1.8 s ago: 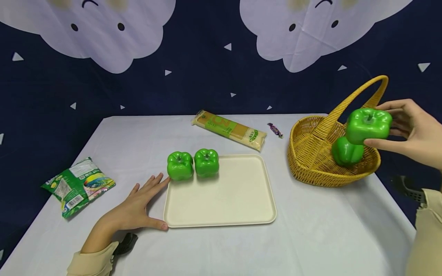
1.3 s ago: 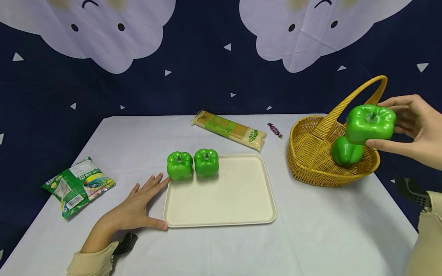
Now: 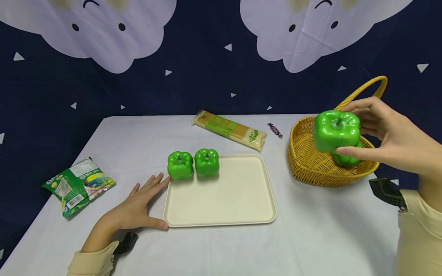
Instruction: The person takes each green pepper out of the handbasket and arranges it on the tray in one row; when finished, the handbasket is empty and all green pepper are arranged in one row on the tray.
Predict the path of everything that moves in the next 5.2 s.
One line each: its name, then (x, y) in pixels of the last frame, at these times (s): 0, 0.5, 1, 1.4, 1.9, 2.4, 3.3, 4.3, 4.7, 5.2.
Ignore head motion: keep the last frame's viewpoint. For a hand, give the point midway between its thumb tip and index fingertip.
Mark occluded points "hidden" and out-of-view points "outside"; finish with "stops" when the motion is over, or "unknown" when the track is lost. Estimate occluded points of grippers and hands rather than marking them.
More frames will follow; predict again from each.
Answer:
green bell pepper: (336, 131) (308, 138) (283, 143) (268, 148) (256, 150) (247, 155) (237, 159) (233, 160) stops
right hand: (343, 134) (313, 141) (287, 146) (267, 148) (256, 150) (247, 156) (237, 159) (232, 159) (236, 156) (260, 154)

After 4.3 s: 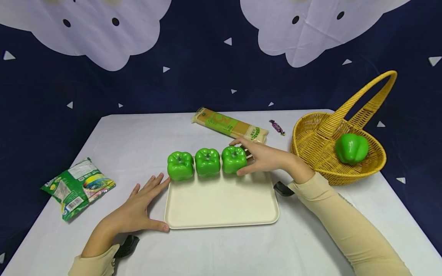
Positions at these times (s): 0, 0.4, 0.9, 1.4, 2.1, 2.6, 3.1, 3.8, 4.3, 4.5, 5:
right hand: (234, 159) (238, 155) (262, 155) (298, 152) (351, 150) (360, 140) (355, 137) (354, 137) (349, 136) (347, 137) (345, 138)

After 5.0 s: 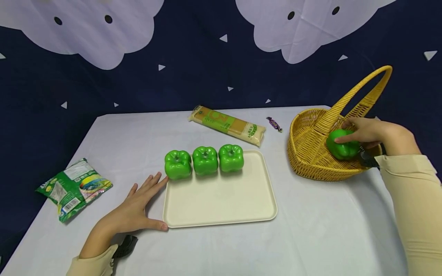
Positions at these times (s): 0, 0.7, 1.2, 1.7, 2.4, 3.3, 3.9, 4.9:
green bell pepper: (343, 144) (342, 145) (342, 145) (342, 145) (340, 145) (343, 144) (363, 138) (392, 133)
right hand: (341, 135) (341, 135) (337, 135) (336, 136) (337, 136) (343, 136) (367, 131) (401, 126)

